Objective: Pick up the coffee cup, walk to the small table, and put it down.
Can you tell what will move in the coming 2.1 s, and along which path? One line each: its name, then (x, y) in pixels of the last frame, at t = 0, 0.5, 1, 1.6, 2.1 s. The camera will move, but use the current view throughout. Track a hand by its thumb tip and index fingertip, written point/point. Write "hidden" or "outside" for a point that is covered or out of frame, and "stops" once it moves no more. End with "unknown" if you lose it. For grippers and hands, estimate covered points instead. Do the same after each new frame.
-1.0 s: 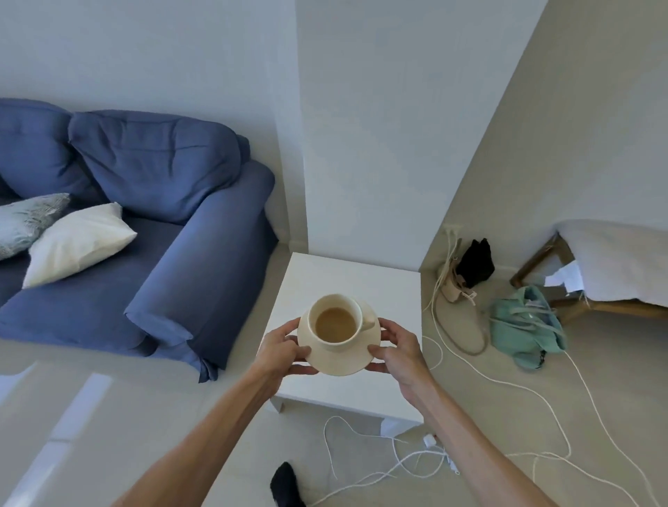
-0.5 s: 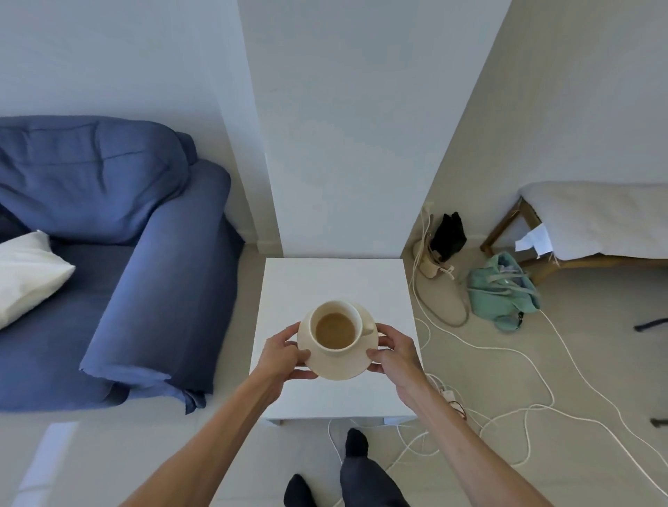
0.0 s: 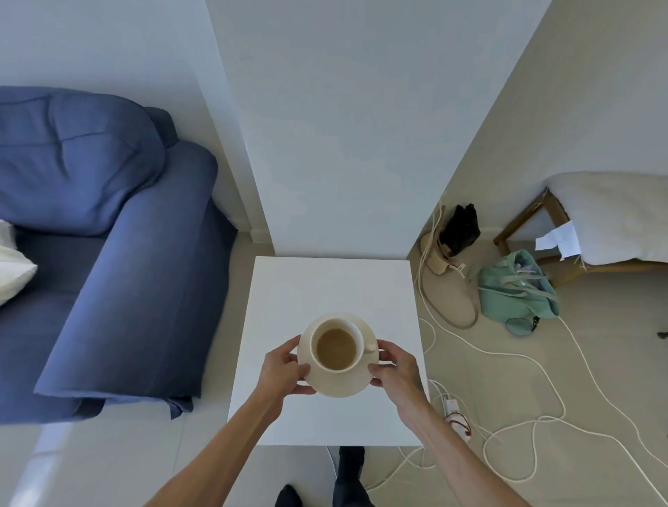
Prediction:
cream coffee cup with saucer: (338, 353) (336, 325) (336, 308) stops
left hand: (304, 373)/(310, 339) (310, 340)/(313, 318) (315, 320)/(316, 303) (315, 314)/(316, 298) (312, 312)/(314, 299)
right hand: (372, 369)/(367, 345) (362, 336)/(357, 321) (357, 318)/(354, 305) (357, 313)/(354, 301) (354, 313)/(353, 302)

